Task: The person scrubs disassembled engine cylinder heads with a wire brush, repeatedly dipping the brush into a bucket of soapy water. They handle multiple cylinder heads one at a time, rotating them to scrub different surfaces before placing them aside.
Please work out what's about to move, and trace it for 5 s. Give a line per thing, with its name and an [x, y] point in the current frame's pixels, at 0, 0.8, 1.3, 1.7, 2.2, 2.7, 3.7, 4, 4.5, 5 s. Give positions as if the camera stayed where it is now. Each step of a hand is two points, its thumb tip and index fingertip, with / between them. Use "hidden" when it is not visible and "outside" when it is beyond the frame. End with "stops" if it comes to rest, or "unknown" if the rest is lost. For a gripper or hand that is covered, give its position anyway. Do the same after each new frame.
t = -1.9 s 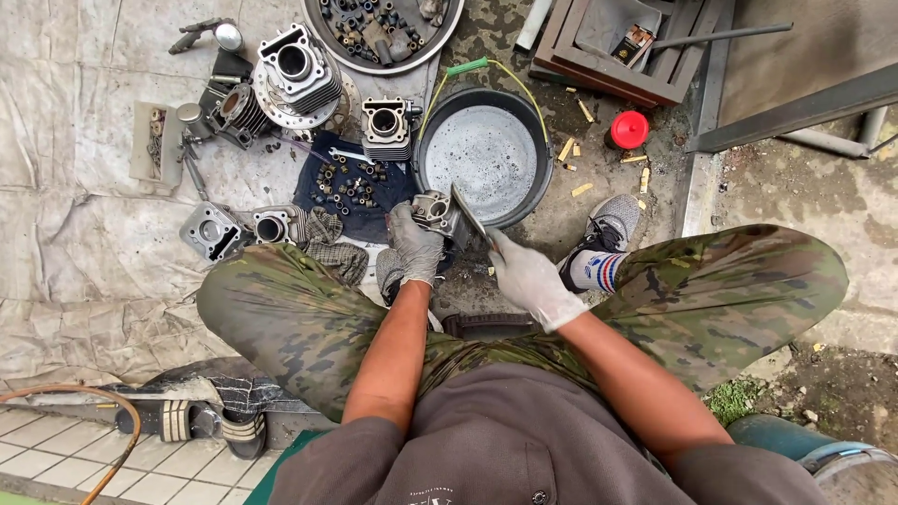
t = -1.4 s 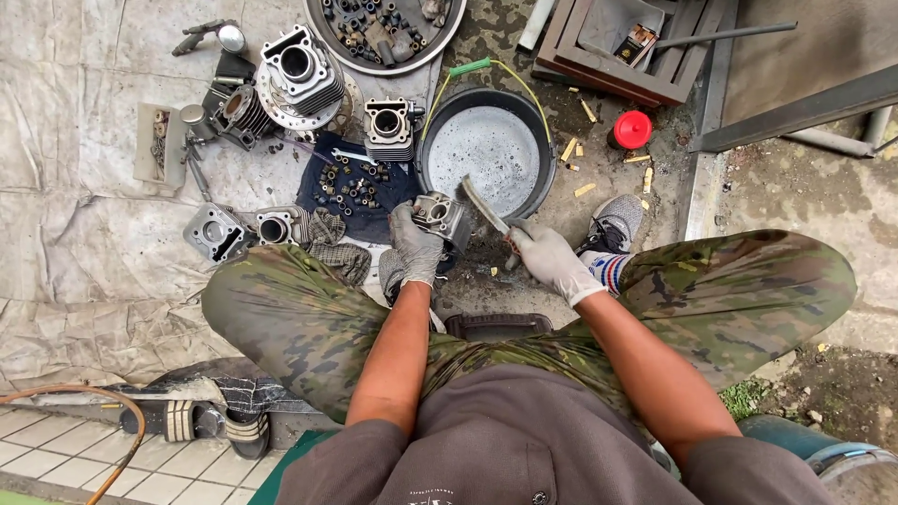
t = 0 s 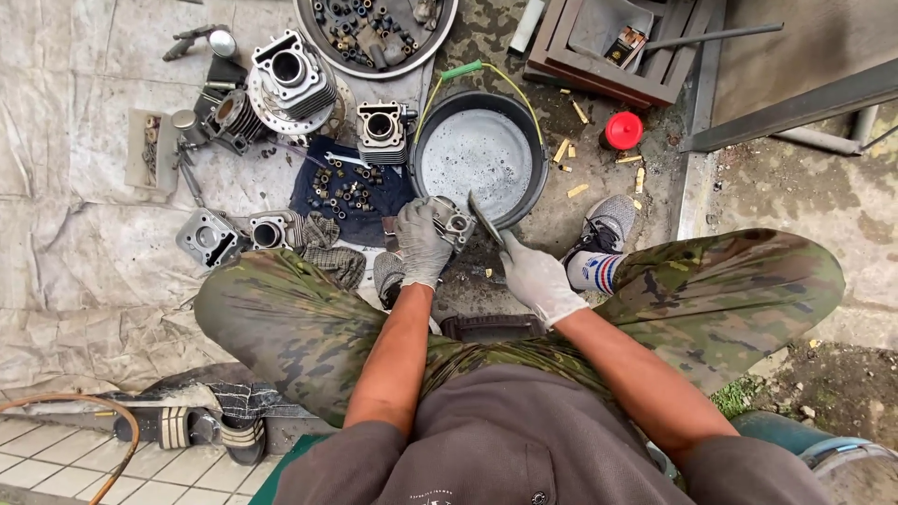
wire brush: [488, 229] [476, 218] [487, 198] [484, 194] [483, 219] [484, 224] [483, 230] [466, 188] [460, 233] [462, 217]
left hand: [454, 225]/[432, 212] [452, 226]/[432, 212] [453, 224]/[434, 214] [454, 226]/[434, 216] [456, 226]/[434, 214] [456, 225]/[434, 214] [431, 227]/[428, 221] [427, 222]/[424, 220] stops
right hand: [503, 255]/[502, 236] [481, 240]/[486, 227] [484, 231]/[491, 213] [479, 222]/[488, 206] [478, 260]/[482, 232] [477, 263]/[484, 236] [493, 271]/[489, 241] [479, 230]/[478, 208] [484, 277]/[480, 254] [478, 260]/[476, 244]

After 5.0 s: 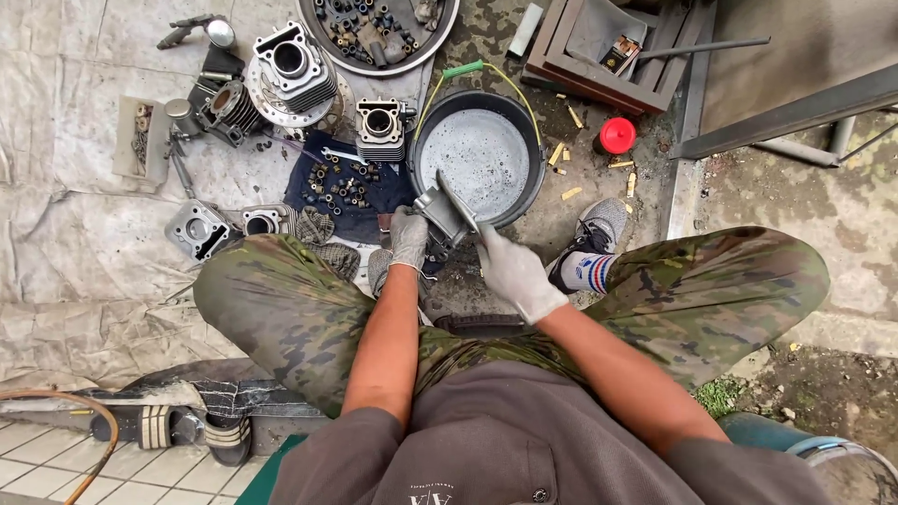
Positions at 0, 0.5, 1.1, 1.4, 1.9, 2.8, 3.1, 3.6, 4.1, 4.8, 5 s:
wire brush: [462, 209] [498, 193] [500, 183] [498, 190] [497, 190] [495, 207] [485, 218] [474, 208] [458, 196] [466, 215] [463, 215]
right hand: [476, 251]/[474, 236] [506, 212]/[511, 206] [508, 203]/[511, 190] [507, 208]/[513, 200] [511, 209]/[515, 198] [520, 236]/[523, 220] [504, 248]/[503, 232] [488, 236]/[489, 227] [484, 222]/[486, 211] [491, 243]/[488, 228] [489, 245]/[485, 231]

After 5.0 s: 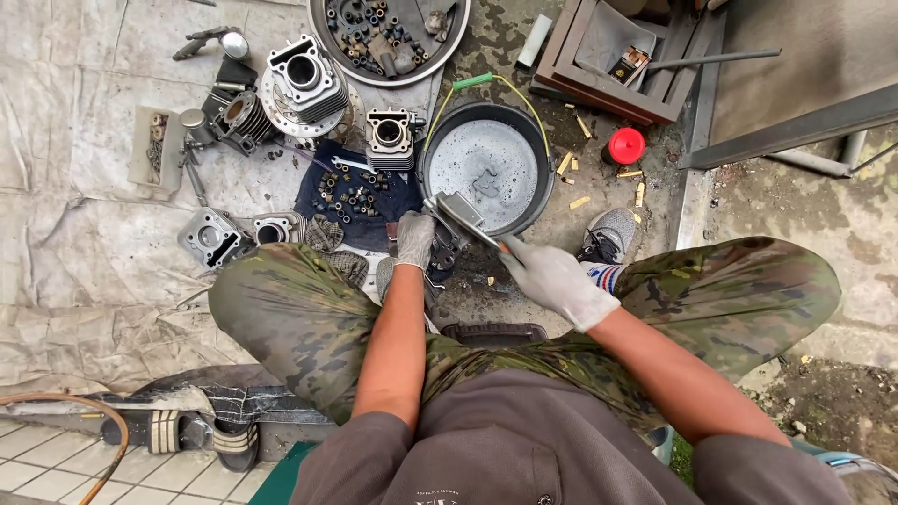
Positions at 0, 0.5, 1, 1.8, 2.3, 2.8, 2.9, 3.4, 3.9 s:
wire brush: [474, 229] [488, 246] [487, 244] [486, 249] [484, 255] [475, 240] [454, 220] [461, 217] [470, 230]
left hand: [431, 209]/[433, 221] [431, 212]/[433, 221] [432, 211]/[433, 221] [429, 213]/[429, 221] [433, 214]/[434, 221] [432, 212]/[433, 221] [430, 211]/[432, 221] [432, 211]/[433, 221] [424, 219]/[416, 211]
right hand: [500, 259]/[496, 244] [522, 272]/[517, 258] [515, 273]/[513, 260] [517, 278]/[512, 266] [520, 285]/[519, 270] [502, 269]/[500, 254] [479, 248]/[477, 233] [488, 244]/[484, 230] [493, 254]/[495, 250]

